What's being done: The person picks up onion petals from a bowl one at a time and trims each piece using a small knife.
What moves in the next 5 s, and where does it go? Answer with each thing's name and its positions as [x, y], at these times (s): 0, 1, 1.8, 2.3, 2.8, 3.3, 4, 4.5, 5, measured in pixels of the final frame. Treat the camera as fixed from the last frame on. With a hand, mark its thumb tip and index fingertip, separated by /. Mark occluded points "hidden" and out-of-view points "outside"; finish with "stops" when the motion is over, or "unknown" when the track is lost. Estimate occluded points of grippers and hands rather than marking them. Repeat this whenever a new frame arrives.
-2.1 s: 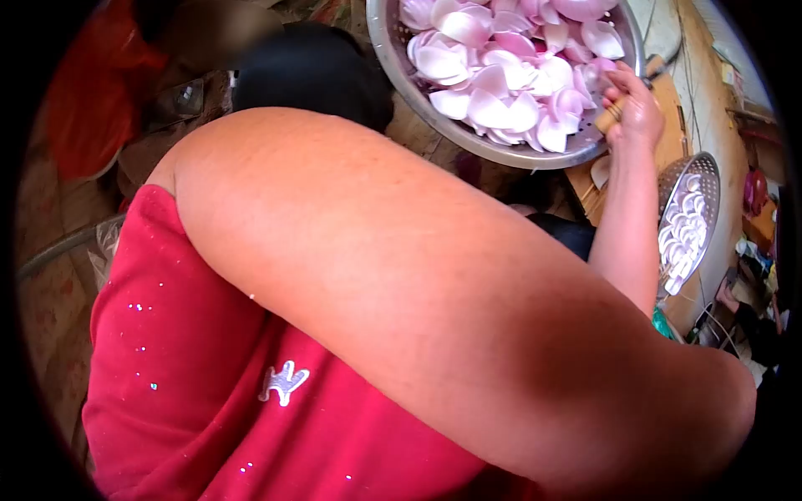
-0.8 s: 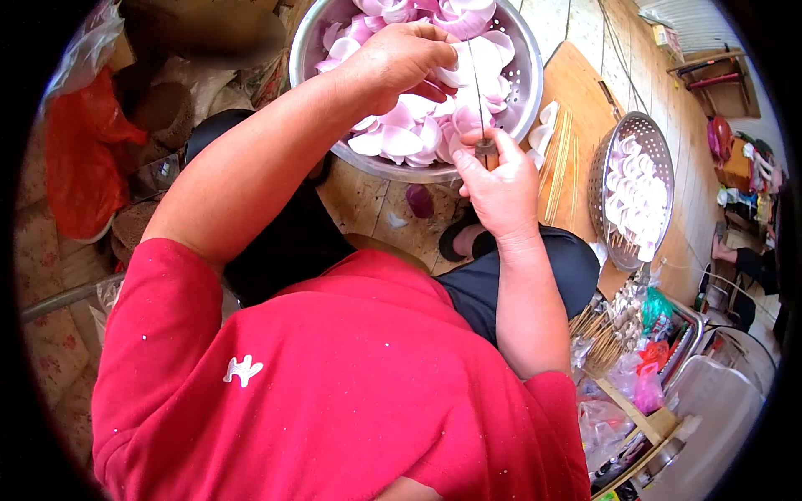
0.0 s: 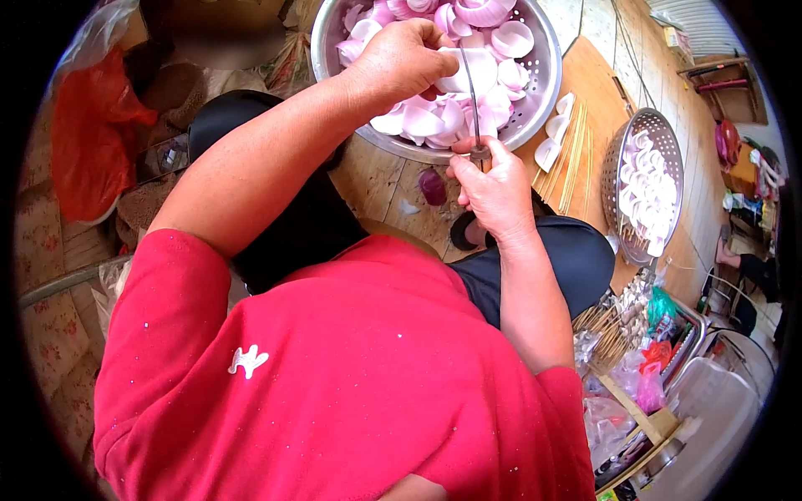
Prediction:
small curved knife with wooden handle: [477, 132] [472, 135] [466, 135] [467, 134] [535, 91] [521, 54] [617, 81] [633, 80] [579, 55]
pale pink onion petal: [464, 70] [447, 84] [452, 71] [455, 74] hidden hidden hidden hidden hidden
round white onion petal: [511, 40] [511, 40] [511, 40] [511, 40] [511, 40] [511, 40] [576, 80] [587, 74] [487, 32]
left hand: [453, 63]/[450, 56] [440, 73]/[438, 74] [448, 75]/[444, 63] [452, 80]/[446, 68] [457, 120]/[459, 103] [455, 114]/[459, 97] [518, 68]/[525, 59] [531, 53]/[534, 43] [488, 39]/[483, 19]
right hand: [455, 159]/[458, 153] [444, 158]/[449, 153] [443, 155]/[450, 148] [444, 154]/[451, 148] [510, 102]/[512, 101] [505, 65]/[514, 70] [584, 77]/[591, 80] [600, 75]/[603, 74] [551, 61]/[554, 61]

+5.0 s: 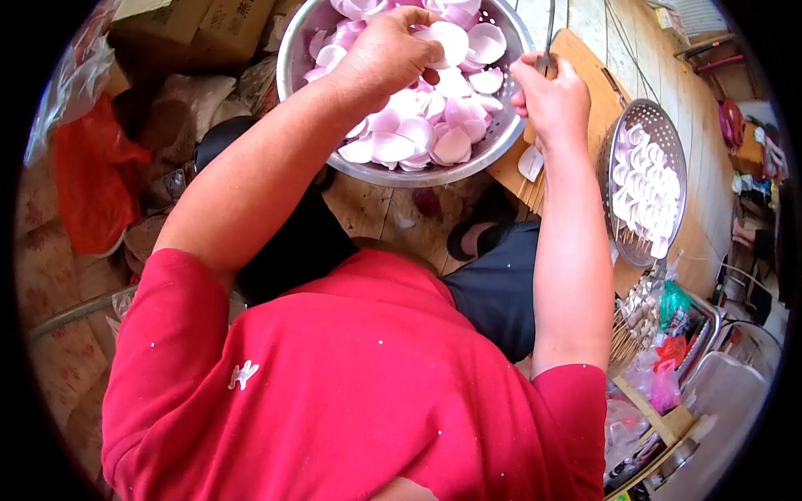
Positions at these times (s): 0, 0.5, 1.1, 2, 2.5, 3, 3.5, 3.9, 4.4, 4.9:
small curved knife with wooden handle: [548, 53] [450, 95] [432, 131] [492, 41] [472, 60] [454, 143] [449, 142] [445, 148] stops
round white onion petal: [444, 44] [427, 26] [402, 67] hidden hidden hidden hidden hidden hidden hidden
whitish onion petal: hidden hidden hidden hidden [436, 66] [437, 82] [425, 82] [424, 93] [417, 99] [419, 89]
left hand: [441, 52]/[438, 30] [420, 27]/[412, 18] [404, 73]/[397, 65] [413, 62]/[417, 51] [430, 64]/[432, 76] [427, 79]/[421, 72] [413, 80]/[410, 74] [413, 91]/[408, 89] [407, 104]/[406, 91] [411, 90]/[407, 84]
right hand: [515, 65]/[522, 64] [432, 120]/[438, 113] [416, 163]/[417, 154] [466, 58]/[479, 48] [438, 78]/[449, 69] [436, 169]/[445, 156] [432, 167]/[439, 154] [423, 178]/[428, 167] stops

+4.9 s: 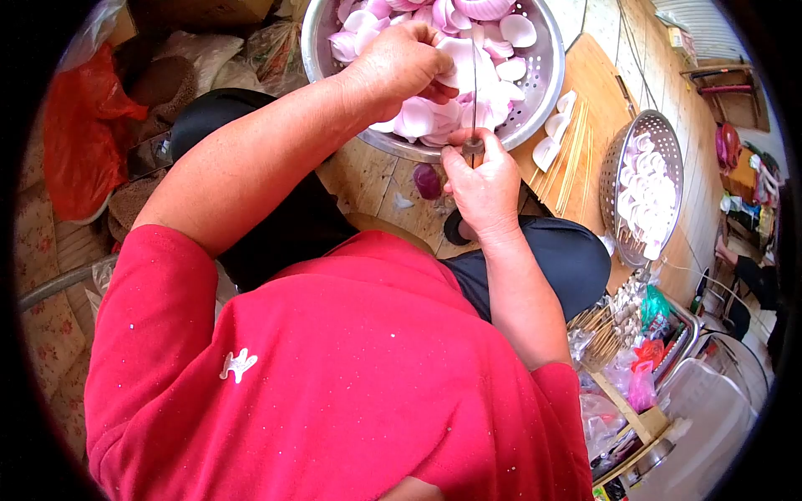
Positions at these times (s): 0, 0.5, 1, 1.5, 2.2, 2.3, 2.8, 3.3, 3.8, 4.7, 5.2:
small curved knife with wooden handle: [474, 128] [514, 100] [532, 41] [518, 22] [559, 59] [536, 81] [500, 72] [485, 75] [482, 77] [491, 87] [488, 90]
whitish onion petal: [462, 65] [495, 87] hidden hidden hidden hidden hidden hidden hidden hidden hidden
cupped white onion petal: hidden hidden hidden hidden [462, 29] [463, 28] [467, 21] [477, 18] [473, 10] hidden hidden
left hand: [455, 64]/[450, 58] [494, 99]/[495, 88] [456, 75]/[460, 61] [459, 71]/[469, 51] [471, 25]/[476, 11] [470, 24]/[479, 12] [464, 23]/[470, 10] [463, 19]/[475, 8] [464, 9]/[471, 2] [472, 11]/[466, 9] [472, 14]/[463, 12]
right hand: [449, 150]/[455, 144] [487, 112]/[494, 101] [519, 56]/[532, 43] [516, 46]/[539, 34] [544, 85]/[553, 71] [511, 97]/[508, 96] [492, 99]/[495, 87] [482, 112]/[488, 97] [482, 113]/[487, 102] [478, 109]/[492, 93] [474, 112]/[486, 96]

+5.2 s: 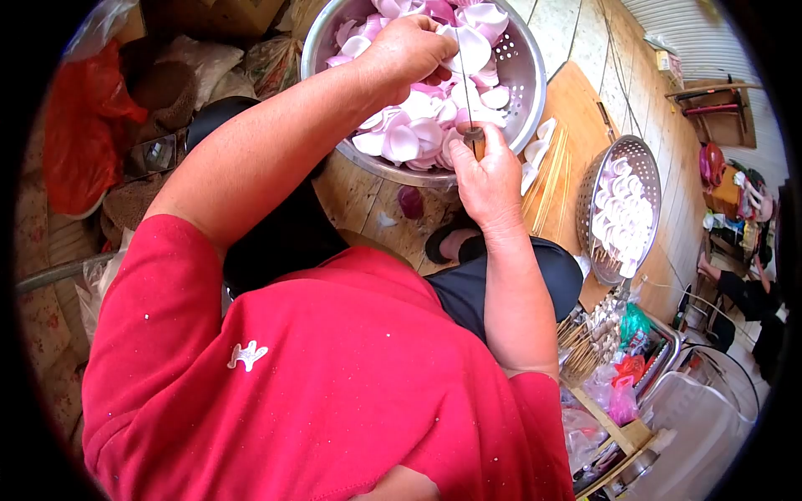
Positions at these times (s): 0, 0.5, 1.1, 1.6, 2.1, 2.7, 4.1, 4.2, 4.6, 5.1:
small curved knife with wooden handle: [470, 120] [463, 134] [488, 126] [514, 120] [550, 130] [499, 127] [429, 117] [426, 117] [419, 128] [425, 131]
cupped white onion petal: [465, 50] [448, 76] hidden hidden hidden hidden hidden hidden hidden hidden
pale pink onion petal: hidden hidden hidden hidden [493, 37] [488, 48] [393, 83] [393, 68] [405, 65] [413, 94]
left hand: [460, 49]/[453, 46] [449, 77]/[445, 79] [457, 56]/[457, 35] [477, 77]/[472, 67] [483, 52]/[478, 37] [466, 37]/[463, 33] [385, 79]/[389, 68] [382, 69]/[384, 57] [392, 65]/[394, 53] [402, 106]/[406, 100]
right hand: [456, 140]/[468, 125] [444, 150]/[451, 146] [464, 146]/[465, 143] [488, 139]/[489, 131] [518, 139]/[520, 132] [478, 149]/[485, 138] [405, 140]/[411, 143] [403, 141]/[411, 137] [397, 152]/[408, 145] [400, 148]/[404, 150]

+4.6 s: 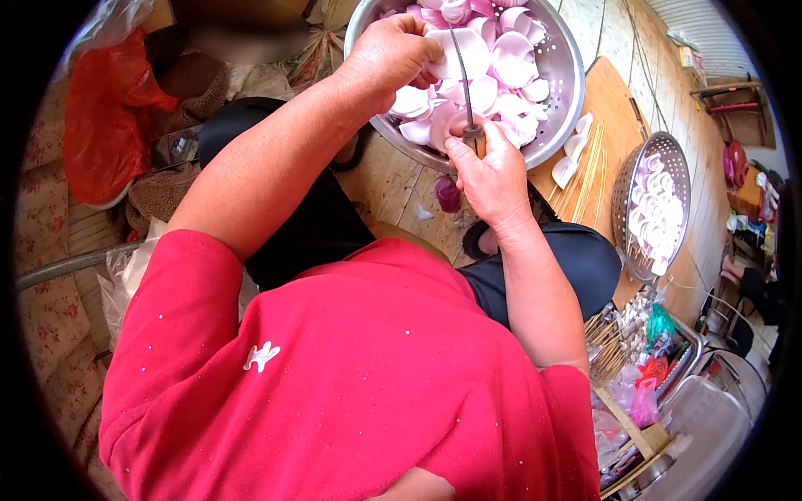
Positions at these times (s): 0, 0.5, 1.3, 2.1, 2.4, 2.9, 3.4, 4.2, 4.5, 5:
small curved knife with wooden handle: [470, 118] [476, 121] [517, 125] [511, 123] [515, 121] [547, 127] [537, 125] [478, 138] [473, 143] [485, 131]
pale pink onion petal: [456, 54] [463, 83] hidden hidden hidden hidden hidden hidden hidden hidden
large pink onion petal: hidden hidden hidden hidden hidden hidden [511, 20] [459, 78] [457, 84] [451, 92]
left hand: [443, 53]/[444, 41] [453, 95]/[456, 89] [500, 56]/[479, 49] [499, 49]/[496, 47] [493, 46]/[489, 42] [511, 37]/[514, 14] [508, 26]/[501, 8] [447, 81]/[446, 57] [440, 83]/[436, 69] [439, 97]/[445, 81]
right hand: [450, 140]/[458, 134] [452, 137]/[454, 139] [495, 148]/[499, 142] [493, 143]/[503, 134] [493, 142]/[503, 132] [516, 142]/[524, 135] [513, 144]/[521, 136] [463, 159]/[472, 146] [456, 163]/[462, 155] [462, 154]/[466, 152]

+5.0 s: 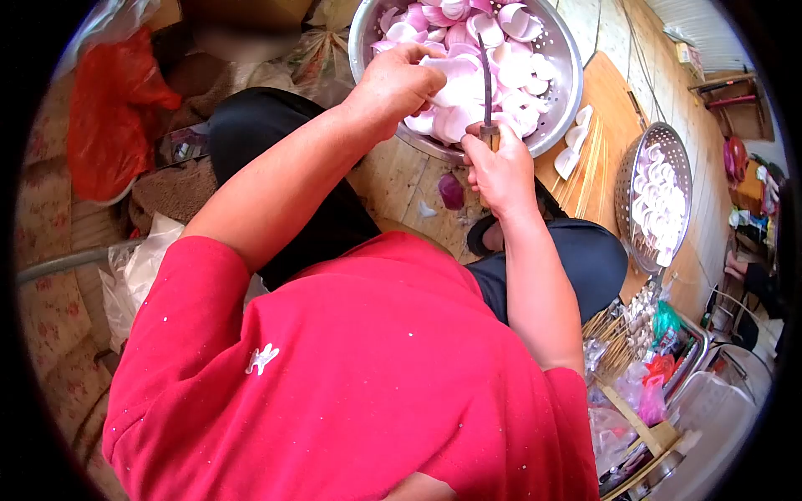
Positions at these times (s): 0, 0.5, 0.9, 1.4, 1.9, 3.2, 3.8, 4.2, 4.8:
small curved knife with wooden handle: [487, 119] [472, 131] [472, 128] [485, 120] [477, 124] [537, 111] [542, 118] [523, 118] [516, 123]
large pink onion petal: hidden hidden hidden hidden hidden hidden [522, 52] [504, 40] [516, 20]
left hand: [442, 84]/[446, 71] [445, 71]/[445, 61] [448, 83]/[450, 69] [450, 71]/[450, 63] [458, 69]/[454, 59] [481, 57]/[476, 47] [511, 45]/[507, 32] [487, 33]/[485, 24] [487, 6]/outside
right hand: [465, 141]/[469, 140] [453, 152]/[460, 143] [453, 146]/[457, 141] [463, 141]/[468, 138] [459, 144]/[469, 135] [509, 122]/[514, 120] [516, 133]/[522, 128] [502, 138]/[509, 131] [498, 144]/[503, 134]

